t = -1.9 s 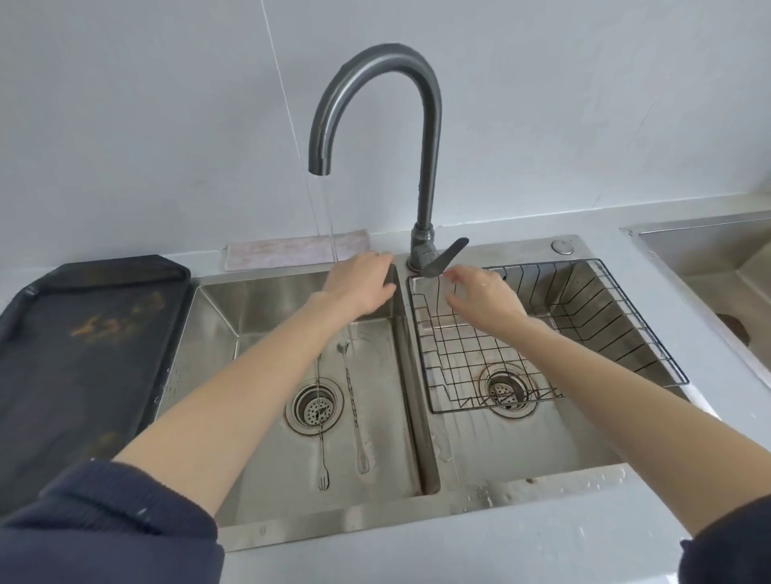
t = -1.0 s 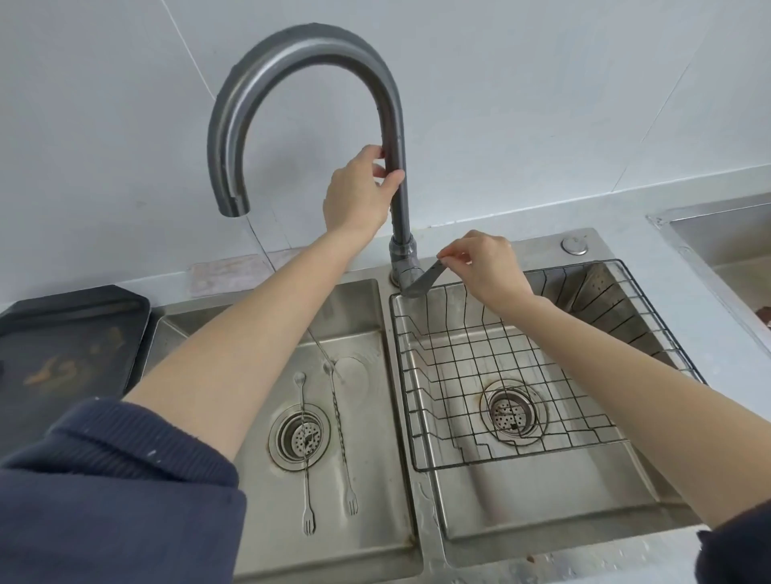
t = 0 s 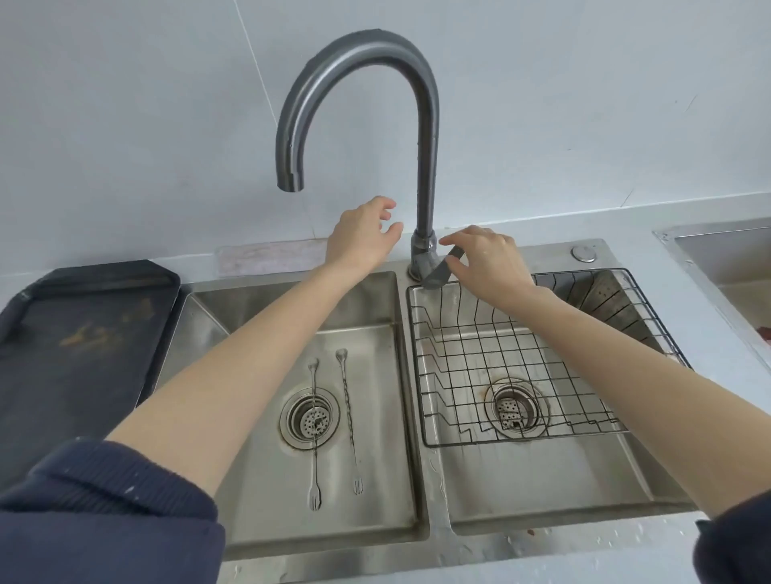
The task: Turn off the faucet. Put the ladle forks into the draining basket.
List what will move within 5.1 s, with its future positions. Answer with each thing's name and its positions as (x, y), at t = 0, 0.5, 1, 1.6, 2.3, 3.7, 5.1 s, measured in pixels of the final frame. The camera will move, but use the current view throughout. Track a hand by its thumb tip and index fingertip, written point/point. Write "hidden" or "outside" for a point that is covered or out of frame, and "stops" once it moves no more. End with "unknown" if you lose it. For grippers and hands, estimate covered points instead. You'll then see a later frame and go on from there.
twisted metal ladle fork: (351, 419) (351, 419) (351, 419) (351, 419) (349, 415) (329, 379) (519, 345)
left hand: (395, 224)/(391, 206) (325, 293)/(322, 281) (305, 344)/(303, 333) (332, 388)/(330, 390) (346, 399)/(340, 406) (320, 366)/(316, 355) (479, 344)/(483, 330)
right hand: (449, 252)/(438, 239) (381, 302)/(373, 290) (355, 347)/(350, 341) (352, 402)/(355, 405) (354, 418)/(359, 422) (340, 392)/(336, 390) (542, 342)/(527, 339)

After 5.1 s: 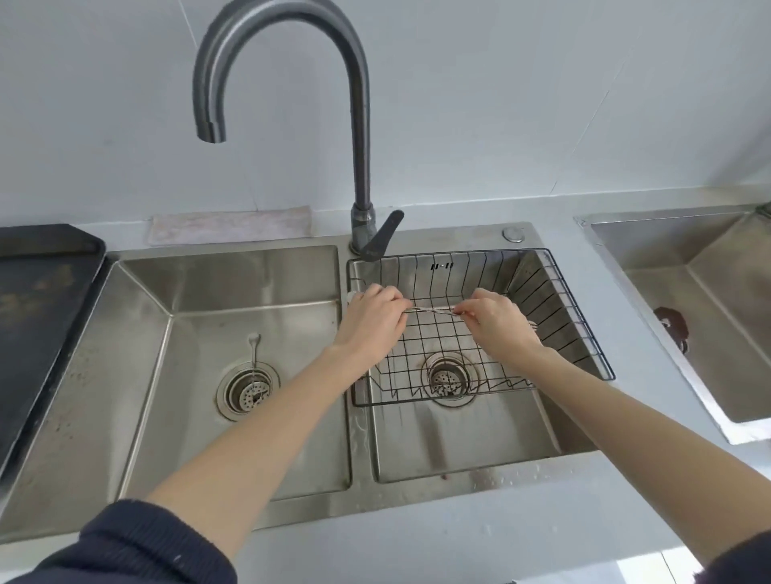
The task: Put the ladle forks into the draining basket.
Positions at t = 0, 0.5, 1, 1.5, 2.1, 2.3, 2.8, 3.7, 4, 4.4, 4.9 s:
twisted metal ladle fork: (443, 309) (457, 311) (449, 320) (448, 325) stops
left hand: (406, 307)/(412, 296) (426, 322)/(427, 312) (425, 335)/(422, 320) (423, 342)/(421, 325) (404, 312)/(403, 291) (377, 312)/(375, 288) (281, 345)/(277, 315) (216, 396)/(219, 382) (224, 395)/(231, 393) (233, 392)/(241, 391) (244, 392)/(255, 389)
right hand: (464, 307)/(453, 306) (474, 306)/(466, 308) (466, 316)/(460, 318) (465, 322)/(462, 324) (445, 322)/(438, 301) (421, 321)/(414, 296) (332, 337)/(328, 308) (253, 402)/(262, 393) (254, 400)/(258, 399) (252, 404)/(257, 404) (251, 404)/(252, 408)

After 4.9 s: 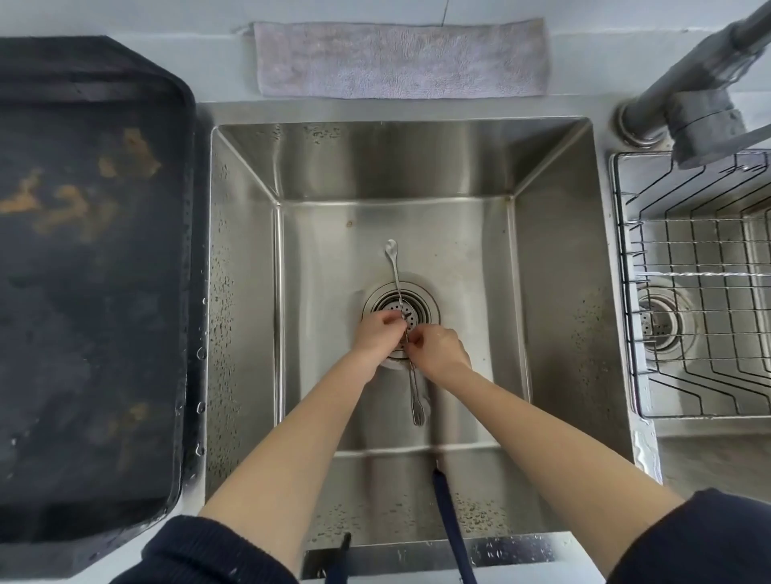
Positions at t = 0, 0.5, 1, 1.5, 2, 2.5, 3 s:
twisted metal ladle fork: (405, 331) (405, 313) (435, 301) (526, 332) (694, 346) outside outside
left hand: (399, 326)/(403, 316) (399, 305)/(397, 301) (425, 274)/(415, 275) (491, 308)/(488, 288) (687, 339)/(663, 316) outside (755, 339)/(727, 308)
right hand: (414, 343)/(408, 343) (415, 337)/(407, 330) (446, 310)/(434, 296) (548, 342)/(528, 321) (743, 353)/(712, 331) outside outside

